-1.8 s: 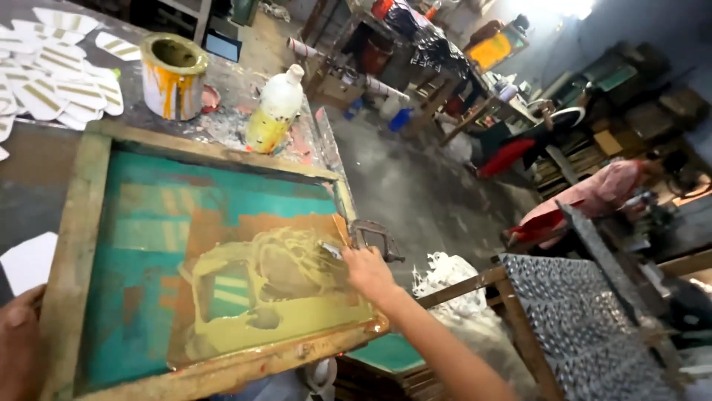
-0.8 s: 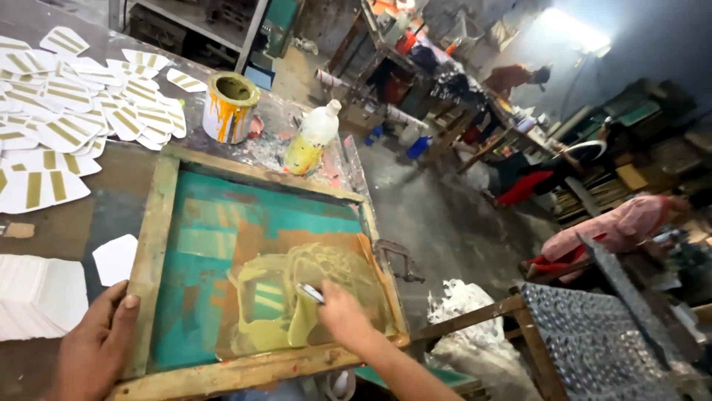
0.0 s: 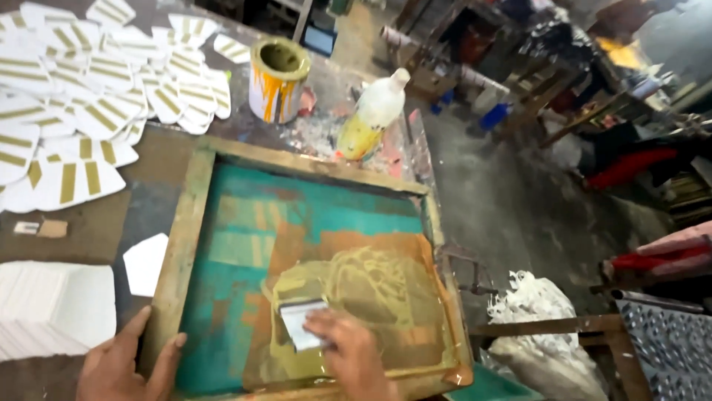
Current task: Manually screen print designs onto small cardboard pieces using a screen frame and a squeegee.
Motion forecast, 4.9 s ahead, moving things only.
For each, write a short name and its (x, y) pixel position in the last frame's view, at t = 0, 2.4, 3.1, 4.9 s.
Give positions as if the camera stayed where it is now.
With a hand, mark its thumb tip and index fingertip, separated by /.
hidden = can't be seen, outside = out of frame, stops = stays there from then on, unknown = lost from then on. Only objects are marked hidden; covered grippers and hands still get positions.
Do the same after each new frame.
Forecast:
wooden screen printing frame with green mesh: (311, 278) (472, 257) (313, 292) hidden
small squeegee: (304, 323) hidden (320, 361) hidden
small white cardboard piece: (146, 265) (321, 319) hidden hidden
left hand: (181, 341)/(146, 311) outside/(323, 331) (174, 364)/(136, 323) (190, 359)/(147, 318)
right hand: (331, 352)/(310, 331) outside (341, 375)/(327, 355) unknown

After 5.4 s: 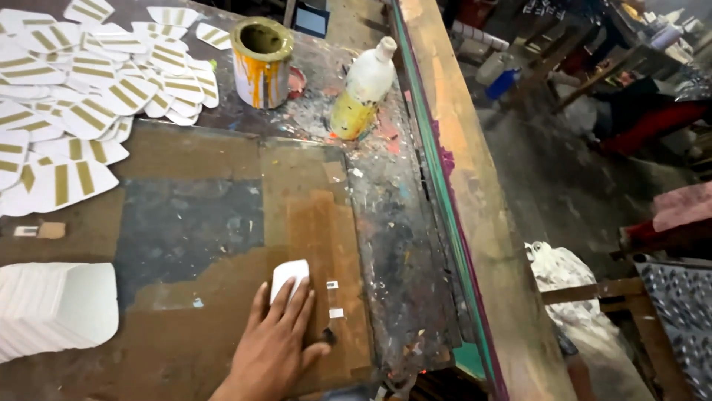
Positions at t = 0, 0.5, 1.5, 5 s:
wooden screen printing frame with green mesh: hidden (413, 221) (302, 266) hidden
small squeegee: hidden (497, 308) (299, 362) hidden
small white cardboard piece: (290, 283) (318, 287) hidden hidden
left hand: (329, 343)/(307, 287) (319, 354)/(298, 279) (171, 346)/(127, 309) (345, 384)/(330, 316)

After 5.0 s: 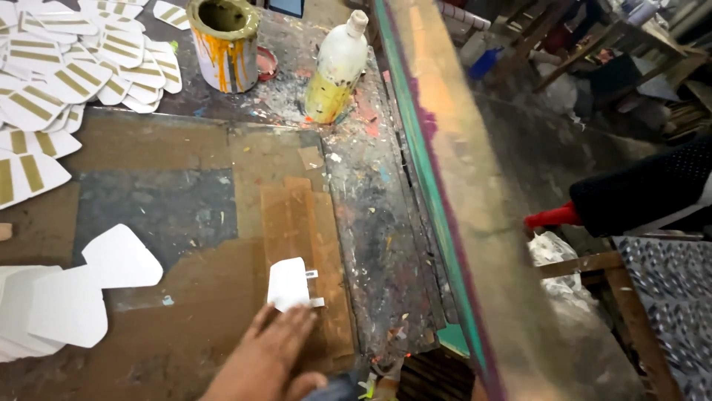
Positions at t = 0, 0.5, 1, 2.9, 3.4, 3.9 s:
small squeegee: hidden (313, 361) (270, 329) hidden (314, 351) (270, 331)
small white cardboard piece: (121, 258) (121, 258) (121, 258) (286, 288) hidden hidden
left hand: (324, 381)/(307, 311) (116, 332)/(106, 304) (120, 341)/(75, 308) (326, 384)/(302, 314) (126, 332)/(93, 308) (132, 344)/(81, 310)

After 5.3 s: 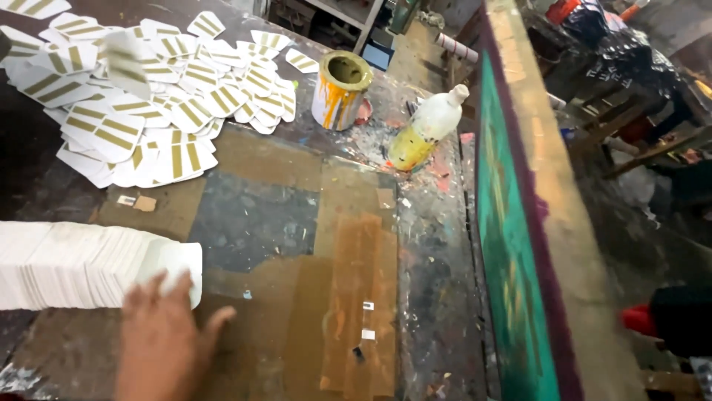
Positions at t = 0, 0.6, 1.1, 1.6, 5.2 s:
wooden screen printing frame with green mesh: hidden hidden (426, 255) (352, 284) hidden
small squeegee: hidden hidden (503, 369) (351, 357) hidden
small white cardboard piece: (172, 271) (344, 295) (365, 314) hidden hidden
left hand: (232, 311)/(196, 274) (366, 367)/(357, 307) (333, 352)/(323, 283) (229, 317)/(199, 282) (383, 391)/(377, 322)

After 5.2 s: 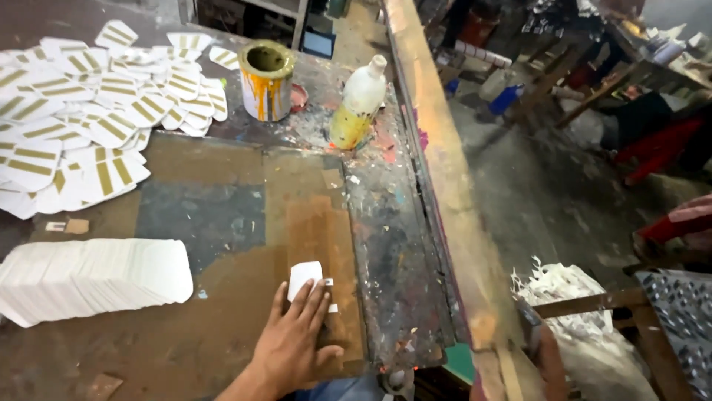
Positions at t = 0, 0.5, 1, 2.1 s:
left hand: (340, 349)/(324, 288) (252, 315)/(234, 273) (181, 300)/(166, 253) (190, 340)/(142, 309)

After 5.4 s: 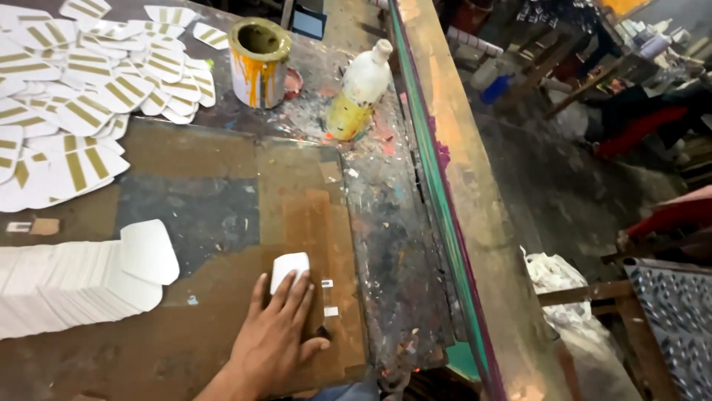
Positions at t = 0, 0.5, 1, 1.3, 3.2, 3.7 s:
wooden screen printing frame with green mesh: hidden (376, 230) (296, 265) (291, 266) hidden hidden
small squeegee: hidden (463, 310) (392, 315) (334, 325) hidden hidden
small white cardboard piece: (289, 275) (313, 300) hidden hidden (149, 94) hidden
small white cardboard piece: (149, 251) (149, 251) (149, 251) (149, 251) hidden (275, 281)
left hand: (327, 342)/(307, 282) (284, 351)/(268, 277) (150, 332)/(132, 308) (162, 336)/(129, 312) (180, 237)/(147, 215) (322, 356)/(291, 300)

